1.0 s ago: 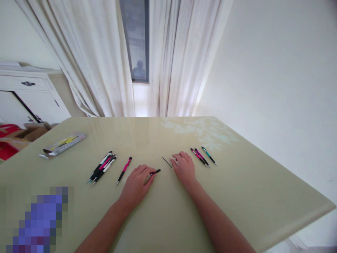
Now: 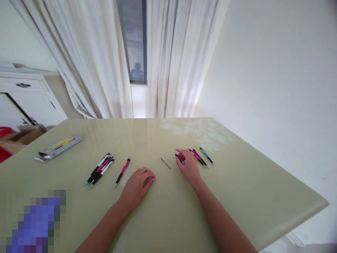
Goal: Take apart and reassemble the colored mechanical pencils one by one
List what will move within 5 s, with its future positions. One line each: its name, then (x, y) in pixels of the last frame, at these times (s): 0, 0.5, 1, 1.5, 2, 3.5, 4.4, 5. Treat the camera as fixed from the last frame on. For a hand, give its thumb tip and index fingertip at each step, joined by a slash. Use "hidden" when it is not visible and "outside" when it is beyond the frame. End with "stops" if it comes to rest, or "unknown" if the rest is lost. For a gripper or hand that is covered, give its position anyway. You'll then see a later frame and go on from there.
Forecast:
thin dark refill tube: (166, 163) (166, 163) (166, 163) (158, 168) (144, 170) (155, 177) stops
left hand: (155, 177)/(155, 180) (154, 176)/(154, 179) (155, 178)/(152, 184) (153, 173)/(153, 173) (146, 165)/(150, 163) (155, 177)/(153, 182) (154, 177)/(154, 180) (154, 180)/(158, 179)
right hand: (177, 157)/(175, 152) (181, 153)/(181, 156) (160, 183)/(165, 186) (165, 171)/(164, 173) (169, 162)/(167, 160) (157, 174)/(158, 174) (158, 176)/(160, 173) (155, 179)/(158, 176)

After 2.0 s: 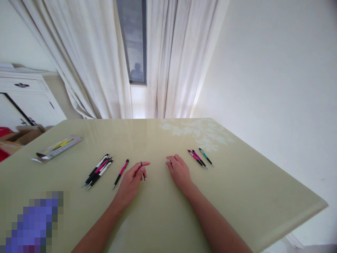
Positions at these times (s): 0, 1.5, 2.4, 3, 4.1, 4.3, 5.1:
black pencil grip section: (175, 161) (175, 161) (175, 161) (175, 161) (170, 169) (165, 172) (155, 176)
thin dark refill tube: (143, 171) (153, 178) (152, 177) (152, 180) (149, 174) (149, 174) (149, 177)
left hand: (145, 166)/(149, 164) (154, 178)/(152, 183) (153, 178)/(153, 181) (153, 181)/(157, 180) (150, 174)/(151, 176) (150, 175)/(152, 176) (149, 181)/(158, 175)
right hand: (168, 162)/(166, 161) (156, 175)/(157, 175) (157, 177)/(159, 174) (154, 180)/(157, 177) (171, 170)/(169, 169) (165, 173)/(163, 172) (156, 177)/(155, 176)

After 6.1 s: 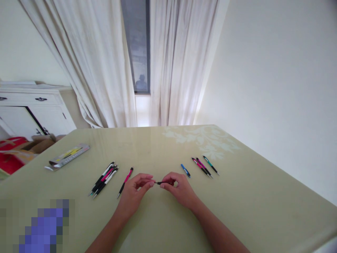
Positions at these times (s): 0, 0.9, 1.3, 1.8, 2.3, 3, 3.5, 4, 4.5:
blue mechanical pencil (barrel): (185, 170) (178, 171) (168, 179) (167, 180) (164, 186) (165, 185) stops
black pencil grip section: (160, 183) (147, 181) (147, 187) (146, 189) (149, 193) (151, 187) (151, 187) (155, 184) (157, 183)
thin dark refill tube: (155, 183) (152, 176) (156, 182) (155, 184) hidden hidden hidden hidden hidden
left hand: (153, 181)/(152, 178) (154, 177)/(154, 182) (157, 183)/(158, 185) (156, 184)/(158, 186) (155, 189)/(156, 195) (157, 188)/(157, 186) (158, 188)/(159, 187) (152, 179)/(155, 183) (153, 181)/(154, 184)
right hand: (160, 184)/(162, 185) (178, 172)/(178, 173) (165, 181)/(165, 181) (164, 182)/(163, 182) (161, 190)/(160, 189) (161, 188)/(160, 187) (161, 185)/(160, 189) (164, 179)/(168, 192) (164, 178)/(168, 191)

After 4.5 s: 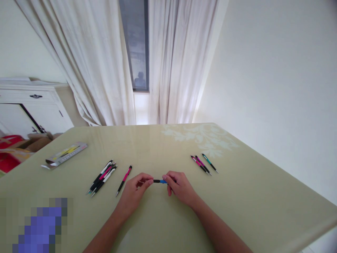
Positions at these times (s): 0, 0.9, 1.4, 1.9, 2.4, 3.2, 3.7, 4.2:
blue mechanical pencil (barrel): (165, 181) (164, 183) (165, 181) (165, 181) (166, 179) (168, 179) (169, 180) (202, 154)
left hand: (152, 179)/(153, 182) (152, 178)/(153, 182) (153, 180)/(154, 182) (154, 180)/(154, 185) (154, 180)/(156, 183) (158, 186)/(159, 186) (159, 187)/(160, 188) (128, 174)/(126, 168)
right hand: (163, 176)/(167, 188) (163, 177)/(167, 189) (163, 176)/(166, 186) (163, 176)/(165, 184) (165, 174)/(168, 183) (166, 172)/(170, 170) (165, 176)/(166, 171) (199, 155)/(198, 158)

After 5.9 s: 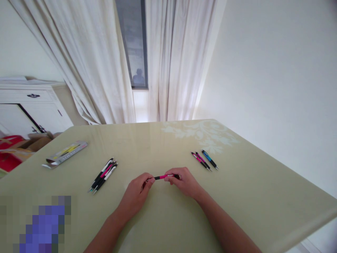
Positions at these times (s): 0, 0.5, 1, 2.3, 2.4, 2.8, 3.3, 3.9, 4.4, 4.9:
pink mechanical pencil (barrel): (164, 176) (163, 178) (164, 178) (163, 180) (163, 179) (164, 178) (168, 172) (174, 165) (171, 174) (175, 169)
black pencil grip section: (155, 179) (153, 181) (154, 181) (152, 184) (154, 182) (155, 180) (144, 177) (143, 179) (150, 182) (146, 179)
thin dark refill tube: hidden hidden hidden hidden hidden hidden (151, 176) (154, 173) (158, 180) (161, 174)
left hand: (155, 179)/(154, 185) (156, 180)/(157, 183) (156, 181)/(157, 183) (157, 181)/(156, 183) (155, 181)/(155, 186) (154, 180)/(159, 181) (149, 175)/(149, 177) (152, 174)/(151, 181) (158, 181)/(159, 181) (153, 176)/(154, 179)
right hand: (166, 177)/(164, 181) (164, 179)/(161, 181) (163, 180)/(161, 180) (163, 181)/(161, 183) (163, 180)/(162, 182) (164, 179)/(162, 180) (166, 174)/(166, 174) (174, 162)/(172, 162) (164, 177)/(165, 179) (168, 171)/(170, 173)

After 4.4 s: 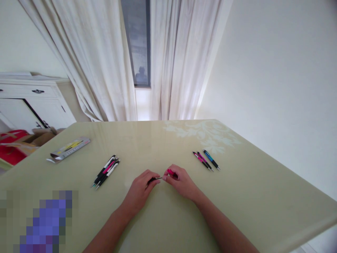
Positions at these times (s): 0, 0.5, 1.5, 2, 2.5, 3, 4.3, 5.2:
pink mechanical pencil (barrel): (172, 173) (177, 168) (169, 170) (170, 171) (178, 161) (167, 175) (180, 163) (188, 159)
black pencil grip section: (151, 180) (147, 176) (149, 180) (150, 179) (152, 175) (156, 179) (175, 165) (176, 164)
thin dark refill tube: (160, 178) (163, 172) stops
left hand: (159, 179)/(160, 179) (154, 174)/(155, 177) (155, 178)/(157, 180) (156, 178)/(159, 174) (155, 176)/(158, 174) (158, 180)/(162, 178) (161, 181)/(162, 182) (156, 179)/(162, 175)
right hand: (165, 175)/(166, 177) (169, 170)/(171, 172) (165, 172)/(168, 175) (165, 172)/(166, 174) (177, 163)/(174, 162) (159, 181)/(162, 181) (175, 161)/(178, 162) (184, 156)/(182, 158)

